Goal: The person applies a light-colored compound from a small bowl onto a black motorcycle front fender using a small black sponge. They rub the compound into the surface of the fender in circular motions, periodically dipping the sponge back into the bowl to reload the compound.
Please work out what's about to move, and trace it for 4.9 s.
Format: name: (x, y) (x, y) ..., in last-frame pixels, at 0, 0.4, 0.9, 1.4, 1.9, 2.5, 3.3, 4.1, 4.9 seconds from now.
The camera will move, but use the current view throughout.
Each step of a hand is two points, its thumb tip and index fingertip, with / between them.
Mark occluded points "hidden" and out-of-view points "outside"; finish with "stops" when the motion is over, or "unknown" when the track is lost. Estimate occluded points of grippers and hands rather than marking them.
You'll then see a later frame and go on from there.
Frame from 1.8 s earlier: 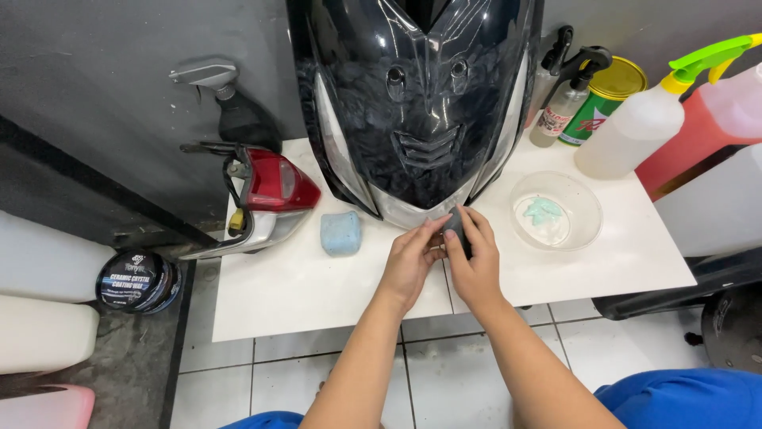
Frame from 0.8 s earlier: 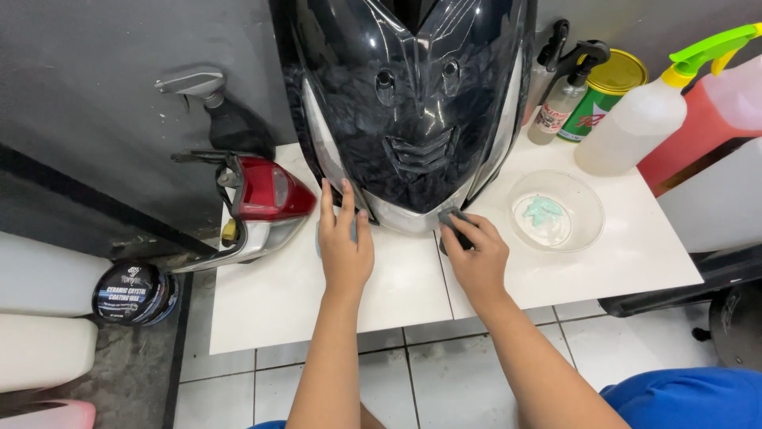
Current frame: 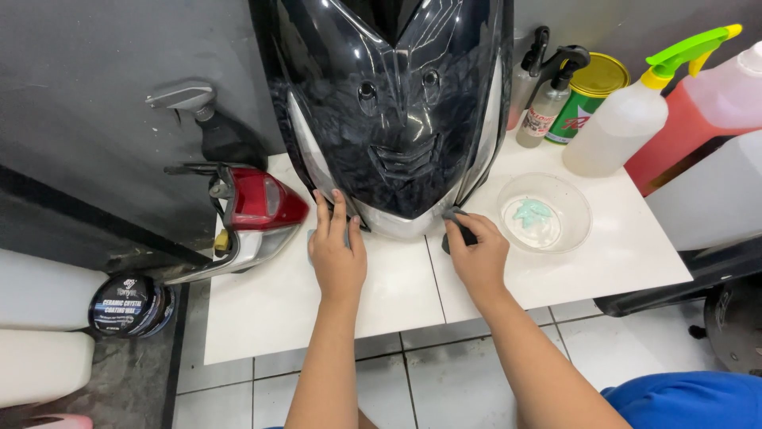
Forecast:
small black sponge: (458, 231) (455, 235) (486, 220) (584, 217) (575, 225) (507, 238) (507, 242) (524, 227) (506, 244)
clear plastic bowl of compound: (543, 213) (543, 213) (543, 213) (548, 209) (530, 226) (495, 237) stops
left hand: (353, 218)/(336, 188) (353, 218)/(335, 187) (419, 224)/(425, 222) (522, 220)/(514, 233) (492, 241)/(494, 249) (475, 263)/(475, 275) stops
right hand: (450, 221)/(452, 213) (446, 225)/(448, 218) (473, 211)/(477, 203) (575, 223)/(574, 218) (570, 235)/(561, 228) (511, 246)/(503, 238) (505, 252)/(500, 243) (511, 226)/(505, 231) (502, 254)/(499, 245)

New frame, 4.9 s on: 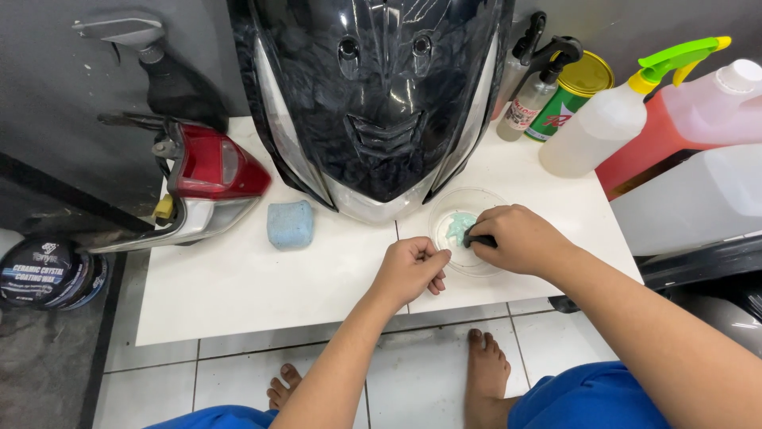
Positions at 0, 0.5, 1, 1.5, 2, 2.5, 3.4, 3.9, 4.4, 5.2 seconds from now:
small black sponge: (479, 236) (490, 228) (485, 227) (477, 233) (483, 228) (491, 226) (455, 156) (481, 51) (457, 13) outside
left hand: (446, 258)/(446, 270) (445, 256)/(445, 269) (446, 257)/(446, 271) (447, 257)/(444, 271) (447, 258)/(446, 270) (446, 257)/(445, 271) (392, 164)/(378, 155) (352, 123)/(312, 54) (358, 128)/(332, 68) (355, 127)/(334, 72)
right hand: (474, 246)/(472, 236) (483, 231)/(474, 229) (479, 230)/(470, 229) (470, 244)/(472, 232) (475, 233)/(475, 224) (482, 218)/(475, 226) (441, 156)/(439, 149) (470, 51)/(476, 41) (446, 11)/(446, 6) outside

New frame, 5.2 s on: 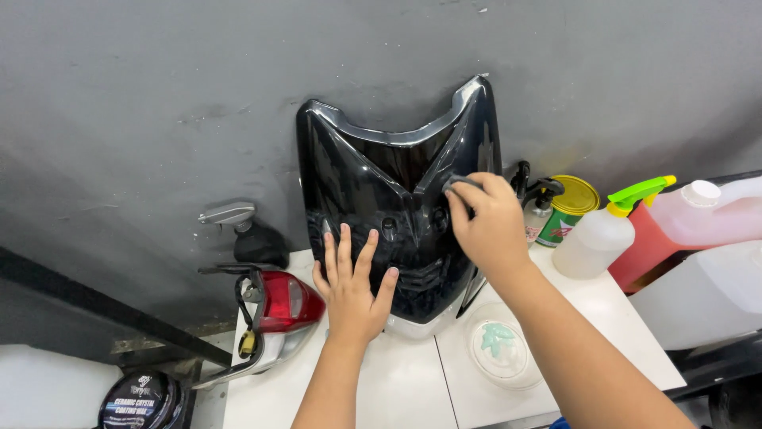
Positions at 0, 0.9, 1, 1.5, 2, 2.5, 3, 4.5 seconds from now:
small black sponge: (460, 187) (475, 175) (473, 192) (461, 183) (441, 202) (430, 182) (428, 195) (445, 182)
right hand: (452, 188)/(453, 185) (465, 178)/(466, 174) (464, 194)/(466, 190) (452, 185)/(452, 180) (433, 205)/(433, 200) (424, 188)/(423, 182) (423, 205)/(422, 199) (438, 192)/(439, 183)

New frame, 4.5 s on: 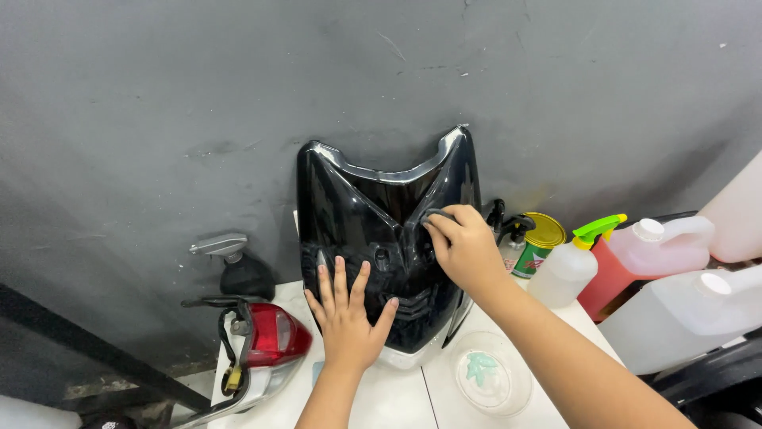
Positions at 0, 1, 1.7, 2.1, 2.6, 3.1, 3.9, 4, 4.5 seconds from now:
small black sponge: (435, 217) (451, 217) (463, 206) (475, 214) (461, 224) (473, 211) (457, 210) (456, 202) (452, 197)
left hand: (394, 303)/(367, 263) (413, 206)/(334, 174) (428, 210)/(344, 163) stops
right hand: (429, 225)/(429, 218) (446, 219)/(445, 215) (459, 205)/(457, 202) (471, 214)/(468, 212) (455, 226)/(454, 222) (469, 213)/(468, 210) (452, 212)/(450, 208) (452, 204)/(451, 200) (448, 200)/(446, 198)

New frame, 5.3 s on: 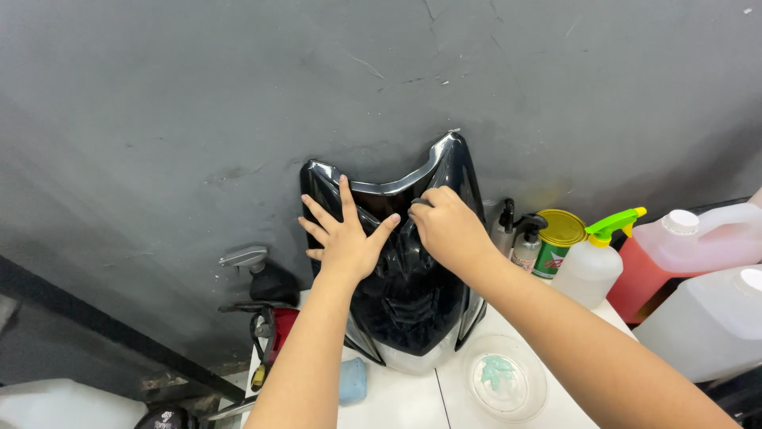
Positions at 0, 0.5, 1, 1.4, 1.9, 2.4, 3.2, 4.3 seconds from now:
small black sponge: (419, 206) (427, 196) (415, 230) (436, 197) (440, 198) (448, 177) (447, 168) (455, 173)
right hand: (415, 214)/(415, 213) (424, 205)/(425, 203) (414, 238)/(413, 234) (431, 205)/(430, 198) (436, 202)/(436, 200) (442, 180)/(441, 178) (442, 174)/(441, 171) (449, 177)/(451, 173)

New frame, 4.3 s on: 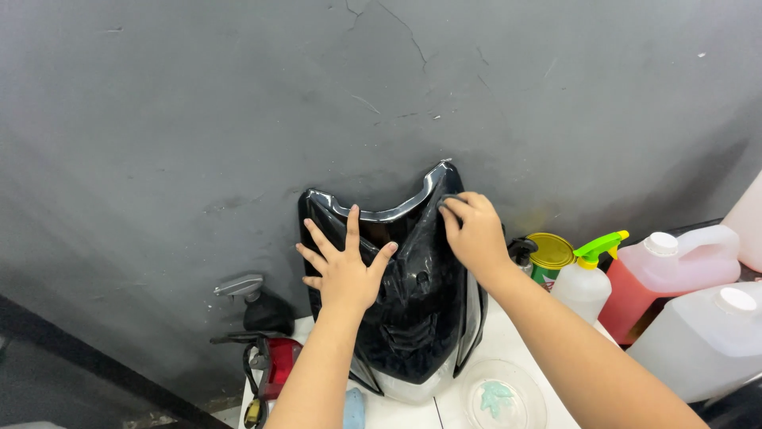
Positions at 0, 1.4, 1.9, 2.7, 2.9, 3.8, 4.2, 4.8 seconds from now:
small black sponge: (449, 201) (463, 223) (470, 222) (479, 235) (473, 241) (479, 233) (475, 227) (470, 219)
right hand: (444, 205)/(445, 201) (458, 224)/(458, 217) (466, 225)/(465, 221) (473, 235)/(474, 229) (469, 243)/(468, 236) (474, 229)/(475, 226) (469, 224)/(472, 219) (467, 215)/(469, 209)

